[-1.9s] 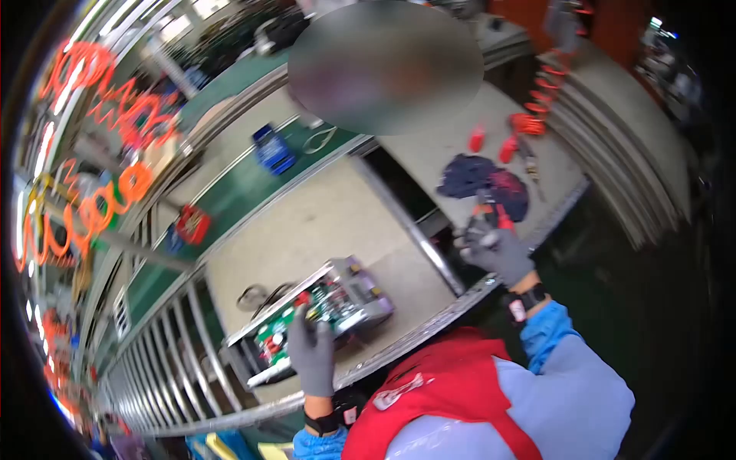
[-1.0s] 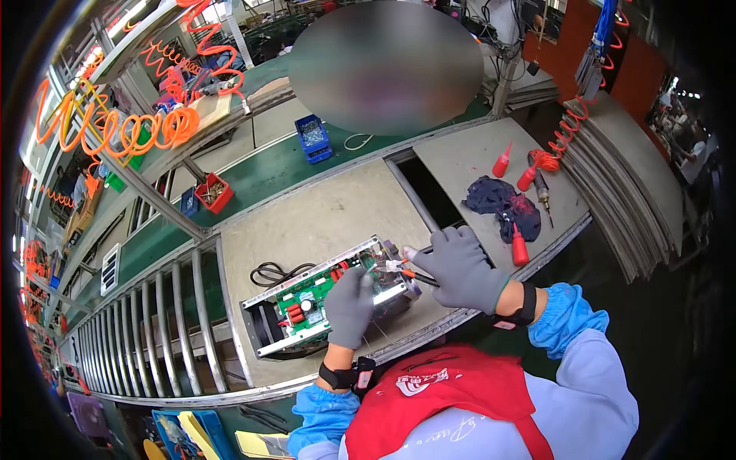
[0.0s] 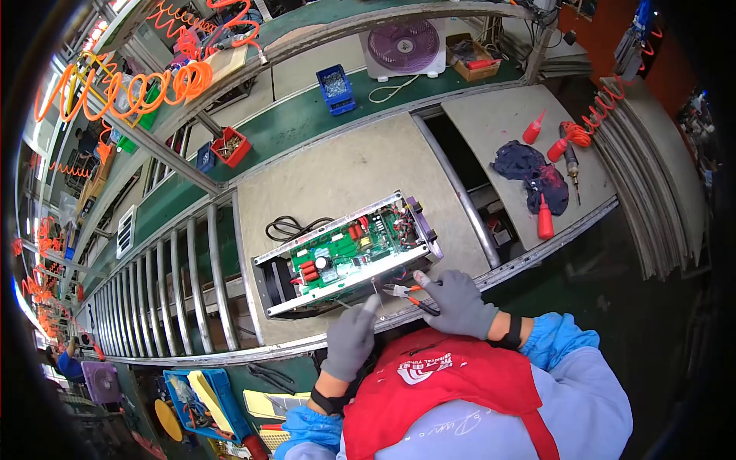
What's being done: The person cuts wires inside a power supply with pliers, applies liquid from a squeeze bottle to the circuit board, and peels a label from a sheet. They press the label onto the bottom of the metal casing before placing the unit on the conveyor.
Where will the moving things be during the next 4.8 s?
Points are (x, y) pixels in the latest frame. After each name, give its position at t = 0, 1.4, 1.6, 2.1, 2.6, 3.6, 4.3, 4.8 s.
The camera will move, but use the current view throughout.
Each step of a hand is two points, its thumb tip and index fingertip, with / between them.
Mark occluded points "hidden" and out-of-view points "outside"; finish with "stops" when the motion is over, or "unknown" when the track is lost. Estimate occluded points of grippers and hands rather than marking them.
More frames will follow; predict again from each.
open metal power supply unit with cord: (345, 256) (345, 256) (345, 256) (345, 256) (353, 269) (380, 252) (378, 252) (378, 260)
orange-and-black wire cutters: (409, 294) (412, 288) (412, 289) (459, 305) (453, 252) (455, 275) (449, 268) (372, 271)
left hand: (371, 319)/(376, 298) (395, 297)/(403, 296) (394, 298)/(401, 296) (233, 344)/(225, 343) (298, 275)/(286, 259) (394, 296)/(385, 287) (427, 248)/(425, 248) (291, 267)/(290, 257)
right hand: (429, 315)/(419, 274) (425, 307)/(423, 283) (424, 300)/(420, 287) (468, 319)/(466, 316) (455, 264)/(446, 268) (467, 300)/(469, 267) (465, 290)/(459, 263) (395, 292)/(380, 256)

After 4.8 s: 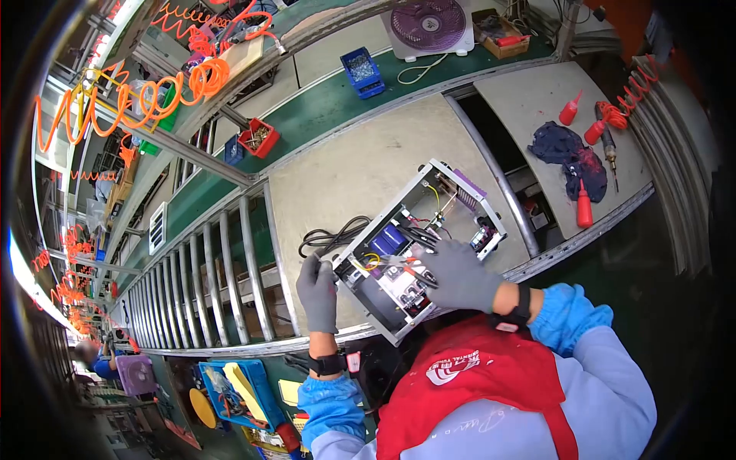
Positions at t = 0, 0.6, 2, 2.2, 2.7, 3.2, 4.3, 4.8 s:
open metal power supply unit with cord: (416, 251) (422, 248) (408, 260) (413, 259) (423, 254) (431, 252) stops
orange-and-black wire cutters: (411, 267) (366, 266) (611, 182) (608, 186) (595, 201) (595, 201) hidden hidden
black pliers: (296, 362) (296, 362) (296, 362) (296, 362) (296, 362) (288, 363) (332, 285) (334, 288)
left hand: (326, 263)/(325, 252) (344, 254)/(350, 251) (337, 291)/(330, 285) (337, 289)/(331, 284) (337, 290)/(331, 286) (305, 357)/(285, 367) (343, 285)/(322, 280) (352, 303)/(357, 304)
right hand: (434, 287)/(419, 250) (387, 286)/(384, 258) (600, 185)/(610, 186) (581, 172)/(585, 159) (361, 284)/(353, 274) (350, 282)/(345, 274) stops

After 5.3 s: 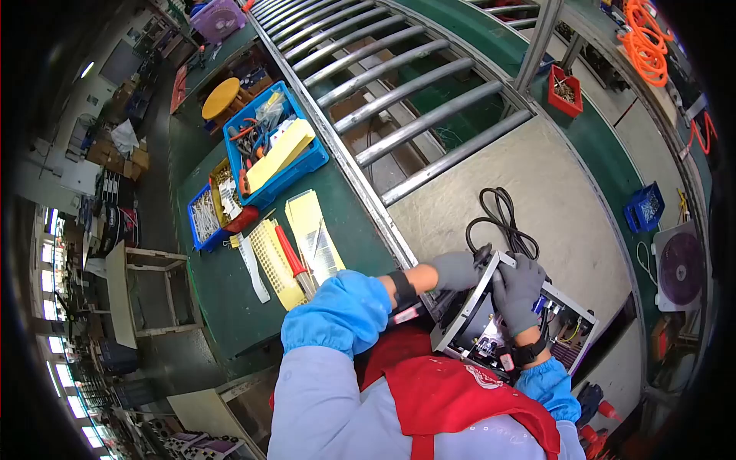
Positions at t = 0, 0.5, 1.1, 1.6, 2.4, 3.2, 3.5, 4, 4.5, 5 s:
open metal power supply unit with cord: (514, 324) (510, 323) (525, 322) (527, 322) (521, 315) (530, 320) (529, 321) (530, 320) (537, 320) (535, 316)
left hand: (472, 282)/(469, 273) (471, 275)/(467, 264) (471, 279)/(470, 270) (475, 284)/(471, 279) (474, 275)/(471, 271) (487, 266)/(491, 248) (489, 274)/(481, 272) (486, 276)/(483, 268) (479, 272)/(474, 268) (489, 273)/(483, 271)
right hand: (495, 274)/(501, 265) (496, 275)/(502, 267) (498, 273)/(504, 263) (500, 272)/(506, 263) (503, 270)/(507, 266) (506, 272)/(511, 265) (505, 271)/(511, 264) (506, 271)/(512, 265) stops

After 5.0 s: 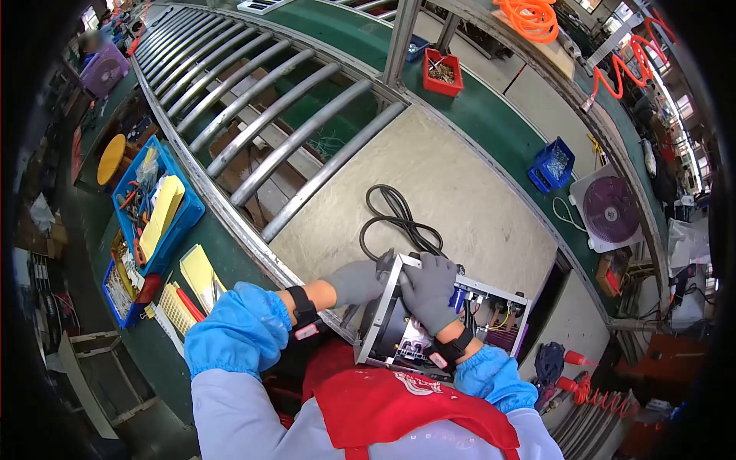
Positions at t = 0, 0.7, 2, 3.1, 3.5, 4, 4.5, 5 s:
black pliers: (384, 263) (384, 264) (235, 295) stops
white label strip with yellow clip: (168, 330) (168, 330) (160, 335) (149, 344) (149, 339) (141, 339) (140, 348) (159, 364)
white piece of label backing paper: hidden hidden hidden hidden hidden hidden (216, 371) (290, 381)
left hand: (382, 287)/(376, 286) (384, 282)/(375, 277) (184, 338)/(166, 339) (181, 366)/(180, 355) (192, 357)/(192, 353) (185, 355)/(186, 353) (181, 358)/(180, 347) (272, 399)/(281, 398)
right hand: (402, 277)/(405, 269) (402, 277)/(406, 269) (413, 277)/(416, 263) (199, 365)/(202, 366) (191, 361)/(200, 357) (184, 358)/(188, 363) (207, 355)/(208, 358) (305, 371)/(293, 359)

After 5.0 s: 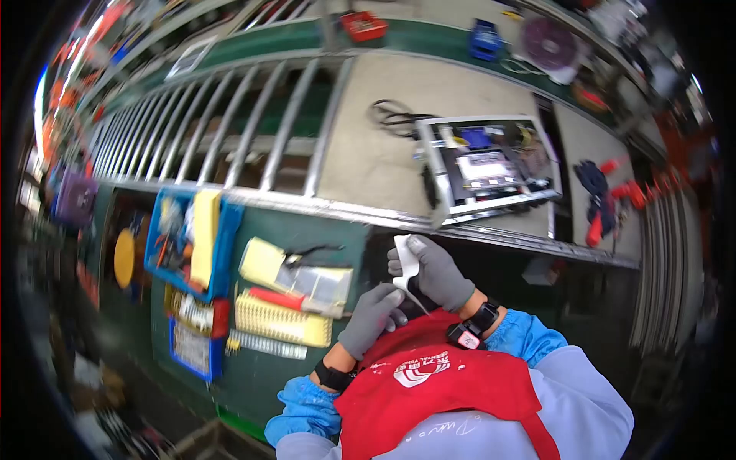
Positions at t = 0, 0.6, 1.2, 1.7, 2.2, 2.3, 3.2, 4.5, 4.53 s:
open metal power supply unit with cord: (489, 168) (489, 168) (485, 158) (474, 146) (471, 143) (473, 144) (455, 140) (451, 104) (452, 104)
white piece of label backing paper: (406, 266) (559, 208) (567, 161) (535, 158) hidden hidden hidden hidden hidden
large red squeeze bottle: (595, 230) (595, 230) (595, 230) (595, 230) (595, 230) (595, 230) (606, 193) (559, 148) (558, 149)
left hand: (401, 294)/(407, 295) (559, 200)/(553, 200) (544, 189)/(549, 178) (537, 172)/(533, 159) (533, 170)/(528, 160) (534, 170)/(531, 159) (480, 177)/(479, 167) (479, 120)/(471, 109) (480, 124)/(472, 113)
right hand: (413, 240)/(397, 242) (559, 194)/(547, 193) (569, 167)/(568, 163) (535, 164)/(529, 167) (587, 176)/(589, 170) (598, 201)/(607, 194) (608, 204)/(609, 201) (562, 149)/(565, 148) (561, 152)/(566, 149)

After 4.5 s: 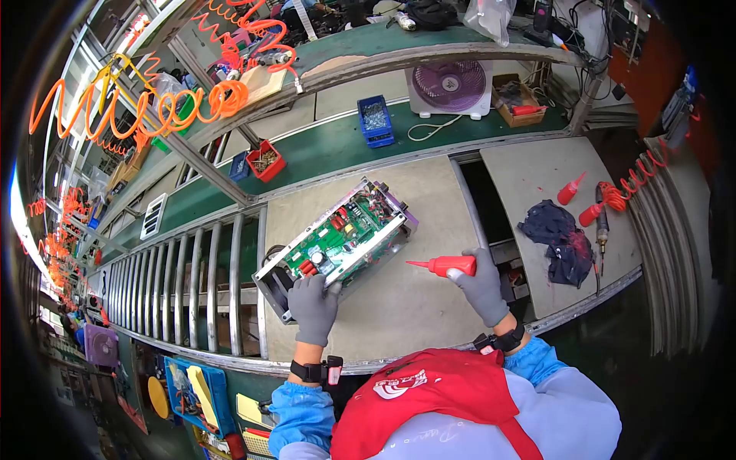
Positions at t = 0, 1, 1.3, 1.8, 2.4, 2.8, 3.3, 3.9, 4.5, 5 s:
large red squeeze bottle: (452, 266) (501, 224) (429, 235) (411, 232) (405, 229) (403, 228) (405, 229) (422, 225) stops
left hand: (341, 289)/(327, 284) (299, 252)/(290, 238) (305, 255)/(295, 242) (316, 257)/(304, 242) (318, 255)/(306, 240) (319, 257)/(306, 241) stops
right hand: (452, 272)/(466, 256) (491, 227)/(508, 216) (427, 247)/(446, 227) (408, 243)/(426, 225) (404, 240)/(420, 221) (401, 239)/(417, 221) (404, 239)/(420, 220) (419, 235)/(438, 216) stops

